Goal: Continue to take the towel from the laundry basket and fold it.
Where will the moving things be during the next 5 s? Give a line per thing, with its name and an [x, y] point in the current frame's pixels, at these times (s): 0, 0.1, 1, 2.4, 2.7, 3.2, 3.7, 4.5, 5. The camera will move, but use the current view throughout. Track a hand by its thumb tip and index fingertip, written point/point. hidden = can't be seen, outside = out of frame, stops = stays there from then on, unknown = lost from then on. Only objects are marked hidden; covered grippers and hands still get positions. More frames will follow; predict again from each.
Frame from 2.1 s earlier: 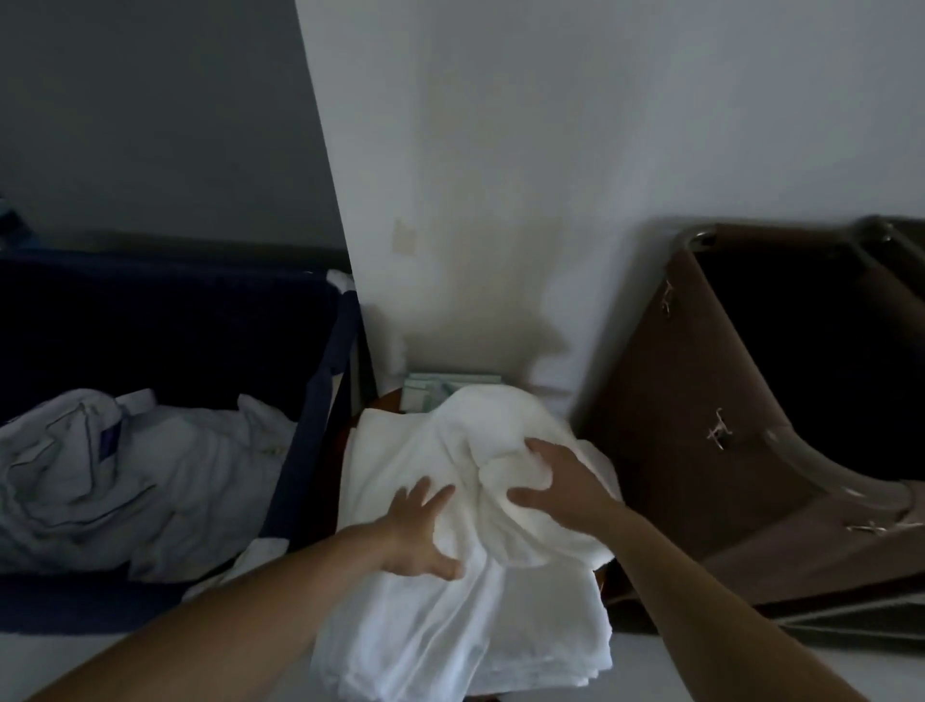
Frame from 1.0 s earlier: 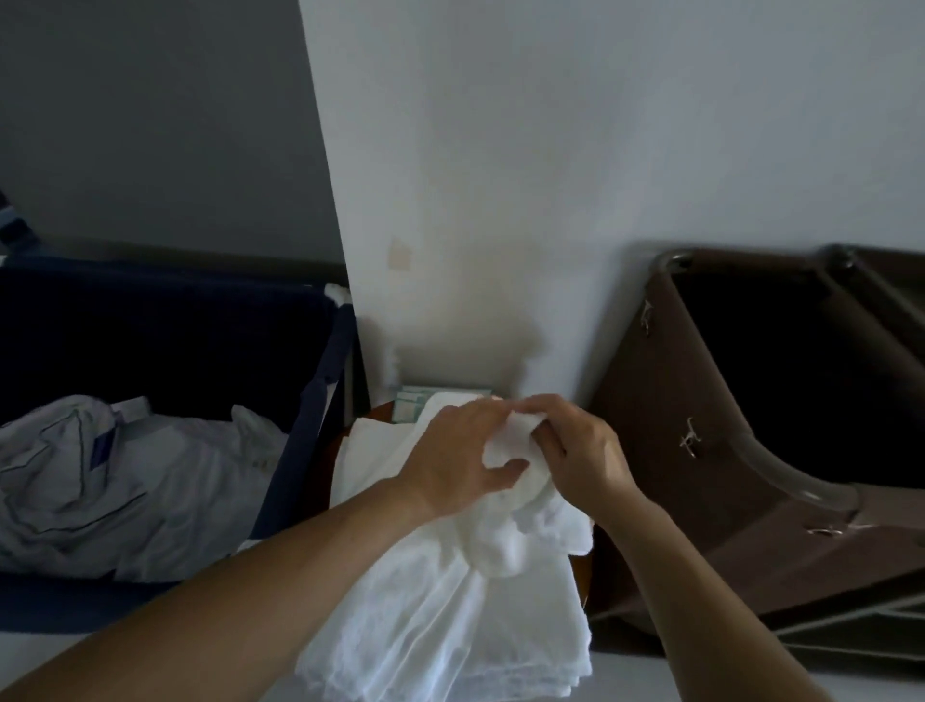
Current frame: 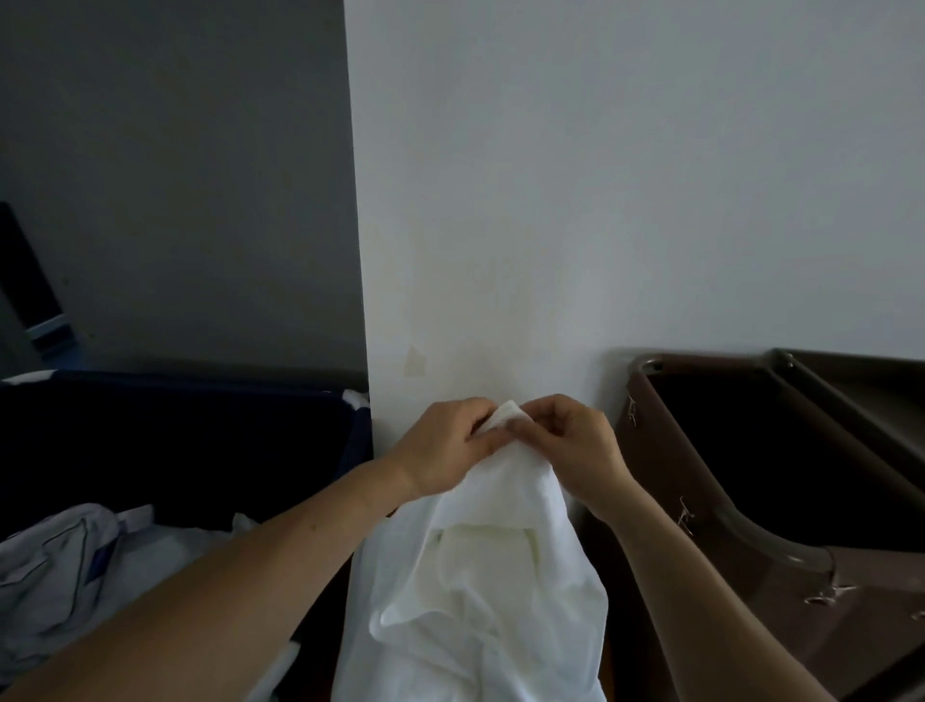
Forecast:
white towel: [488, 564] [490, 562] [524, 513] [481, 552] [483, 547] [474, 526] [488, 517] [491, 523] [491, 523]
left hand: [519, 427]/[502, 428] [501, 414]/[482, 432] [462, 325]/[447, 352] [470, 366]/[471, 375] [479, 354]/[482, 364] [352, 281]/[354, 286] [338, 284]/[343, 291] [314, 314]/[314, 310] [358, 333]/[374, 333]
right hand: [508, 417]/[514, 421] [508, 439]/[516, 433] [594, 360]/[591, 377] [476, 397]/[490, 394] [476, 400]/[494, 426] [529, 501]/[537, 520] [565, 490]/[563, 500] [585, 472]/[594, 483] [598, 463]/[601, 457]

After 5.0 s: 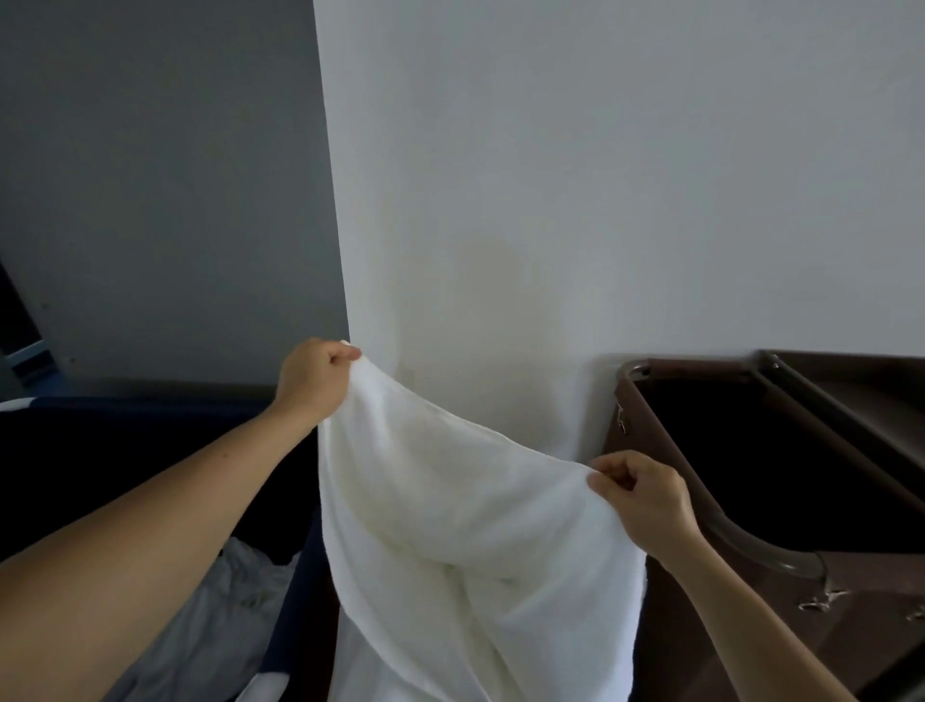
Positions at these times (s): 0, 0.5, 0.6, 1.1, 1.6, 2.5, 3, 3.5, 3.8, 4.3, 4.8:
white towel: [480, 543] [481, 594] [481, 593] [469, 525] [483, 521] [459, 615] [433, 572] [398, 497] [410, 497] [392, 485] [376, 509]
left hand: [339, 353]/[355, 352] [514, 489]/[497, 476] [508, 477]/[490, 471] [388, 355]/[373, 367] [394, 373]/[385, 389] [479, 452]/[477, 444] [447, 434]/[445, 414] [317, 295]/[329, 268] [303, 341]/[303, 320] [267, 319]/[267, 294] [226, 358]/[219, 330]
right hand: [586, 476]/[588, 470] [500, 473]/[510, 462] [501, 480]/[512, 464] [597, 455]/[608, 445] [668, 427]/[663, 429] [490, 457]/[485, 485] [517, 472]/[507, 409] [494, 506]/[487, 481] [532, 478]/[537, 463] [541, 439]/[543, 422] [508, 440]/[529, 434]

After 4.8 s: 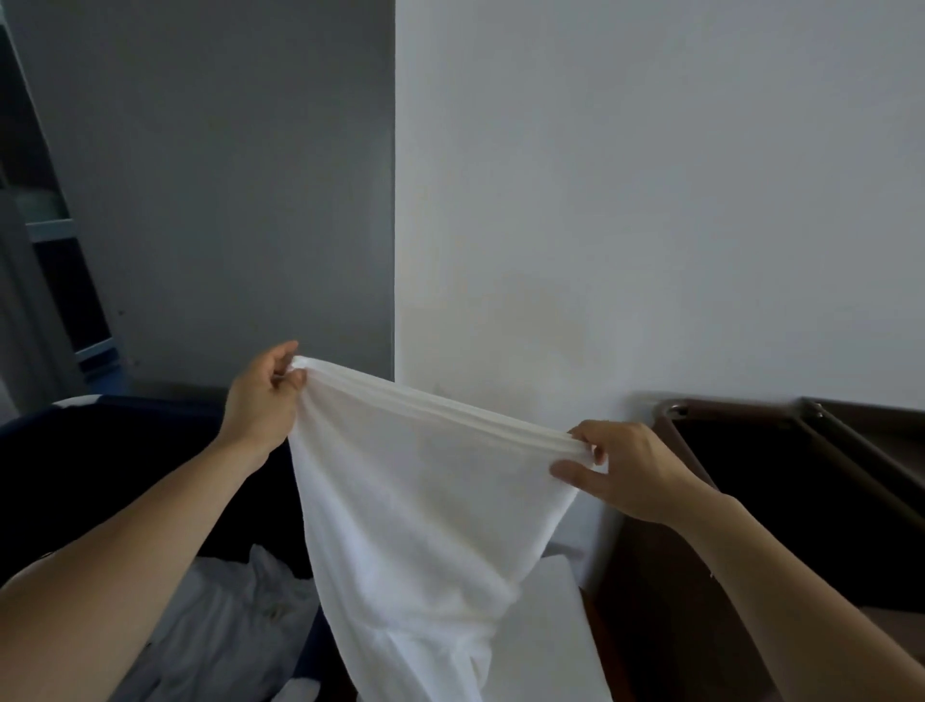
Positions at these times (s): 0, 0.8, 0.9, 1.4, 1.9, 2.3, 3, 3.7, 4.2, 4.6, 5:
white towel: [426, 521] [506, 241] [524, 239] [522, 341] [530, 463] [545, 339] [508, 691] [495, 672] [492, 646] [492, 662] [491, 666]
left hand: [300, 369]/[295, 343] outside outside [332, 62]/[332, 71] [392, 284]/[392, 290] [374, 64]/[366, 59] [259, 482]/[265, 482] [384, 508]/[380, 509] [408, 574]/[407, 582] [416, 575]/[400, 565] [394, 679]/[370, 671]
right hand: [555, 465]/[575, 460] outside outside [783, 47]/[786, 82] [674, 353]/[674, 342] [722, 135]/[741, 126] [758, 557]/[773, 543] [597, 553]/[605, 558] [581, 598]/[582, 603] [587, 600]/[594, 614] [579, 701]/outside

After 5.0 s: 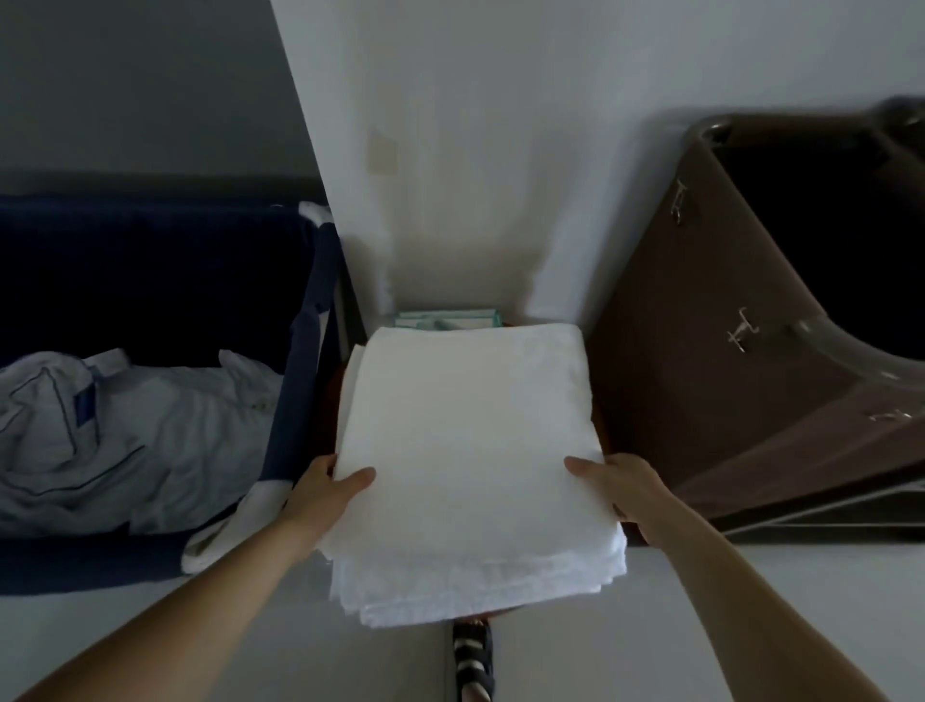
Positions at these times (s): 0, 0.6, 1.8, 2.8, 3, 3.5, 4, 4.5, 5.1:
white towel: [471, 446] [479, 439] [475, 379] [468, 445] [465, 448] [522, 415] stops
left hand: [370, 468]/[346, 461] [356, 516]/[332, 519] [361, 369]/[359, 367] [341, 515]/[336, 539] [349, 520]/[322, 518] [411, 488]/[383, 444] [400, 392]/[372, 358] [186, 358]/[151, 329] [194, 415]/[184, 383]
right hand: [562, 467]/[580, 475] [592, 511]/[613, 524] [592, 336]/[598, 335] [593, 476]/[601, 472] [582, 479]/[609, 455] [499, 474]/[513, 427] [481, 377]/[500, 345] [226, 339]/[239, 289] [214, 443]/[240, 397]

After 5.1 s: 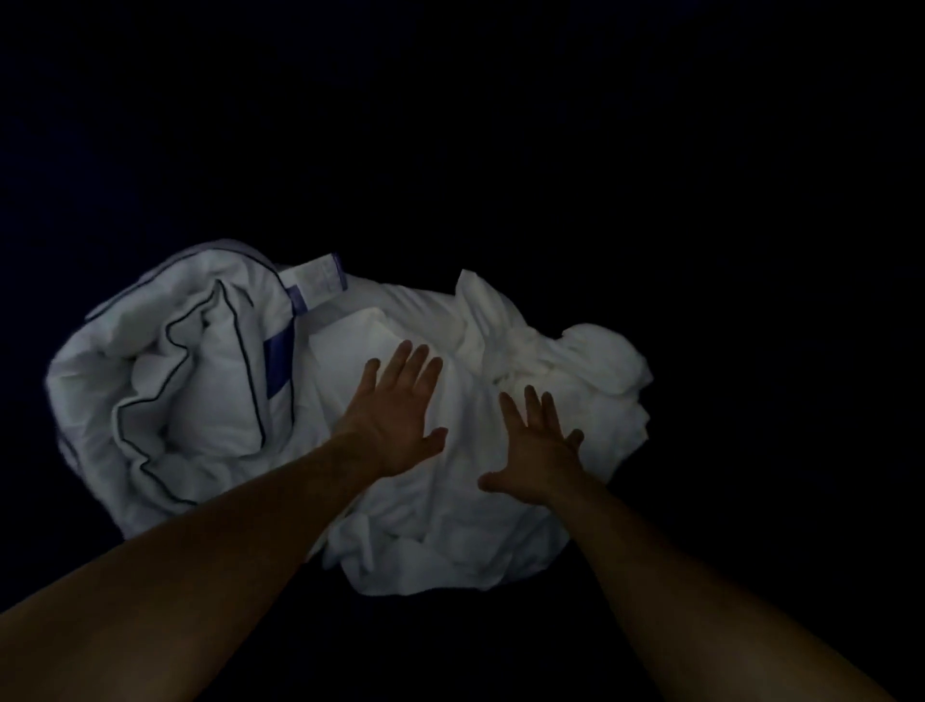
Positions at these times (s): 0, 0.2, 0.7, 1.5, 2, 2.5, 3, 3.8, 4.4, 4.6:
white towel: [441, 463] [441, 463] [468, 462] hidden hidden hidden hidden hidden hidden hidden
left hand: [449, 424]/[432, 350] [448, 444]/[452, 356] [451, 450]/[450, 408] unknown
right hand: [473, 480]/[509, 390] [468, 492]/[506, 405] [519, 488]/[532, 462] unknown

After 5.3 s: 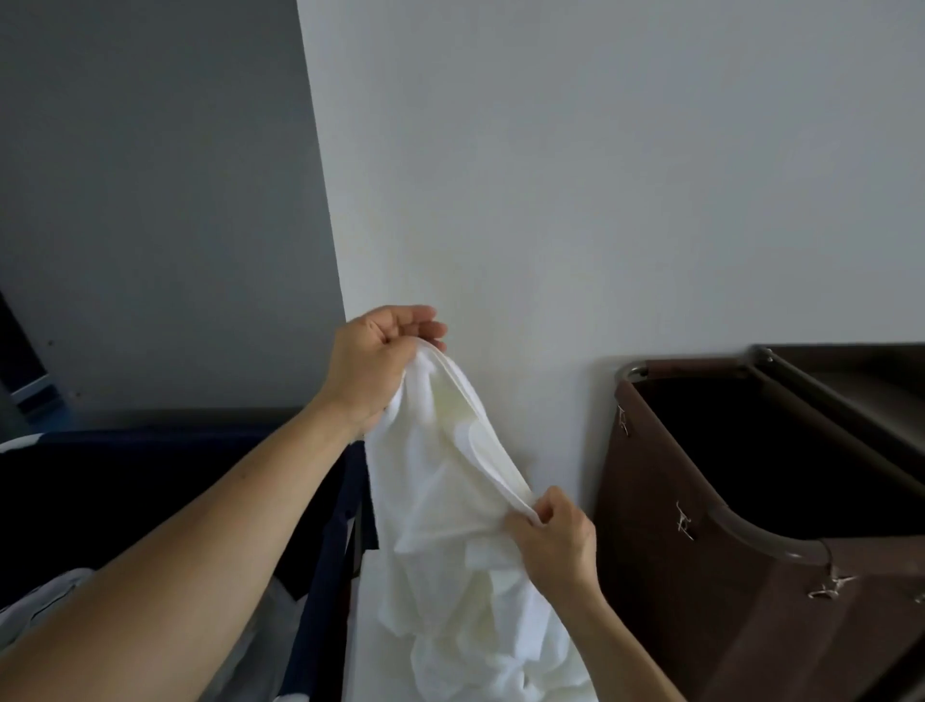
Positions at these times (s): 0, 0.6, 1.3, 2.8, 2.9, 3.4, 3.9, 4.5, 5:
white towel: [462, 543] [464, 537] [445, 514] [454, 597] [452, 594] [461, 577] [479, 563] [467, 577] [477, 582]
left hand: [408, 352]/[432, 321] [355, 372]/[383, 353] [332, 307]/[357, 286] [421, 458]/[424, 454] [411, 442]/[418, 434] [415, 408]/[422, 402] [422, 390]/[431, 387] [459, 383]/[463, 381] [467, 393]/[475, 392]
right hand: [515, 519]/[530, 527] [565, 510]/[565, 509] [485, 476]/[500, 478] [443, 519]/[455, 497] [442, 529]/[451, 508] [462, 500]/[509, 467] [556, 468]/[553, 486] [491, 446]/[484, 451] [501, 427]/[500, 442]

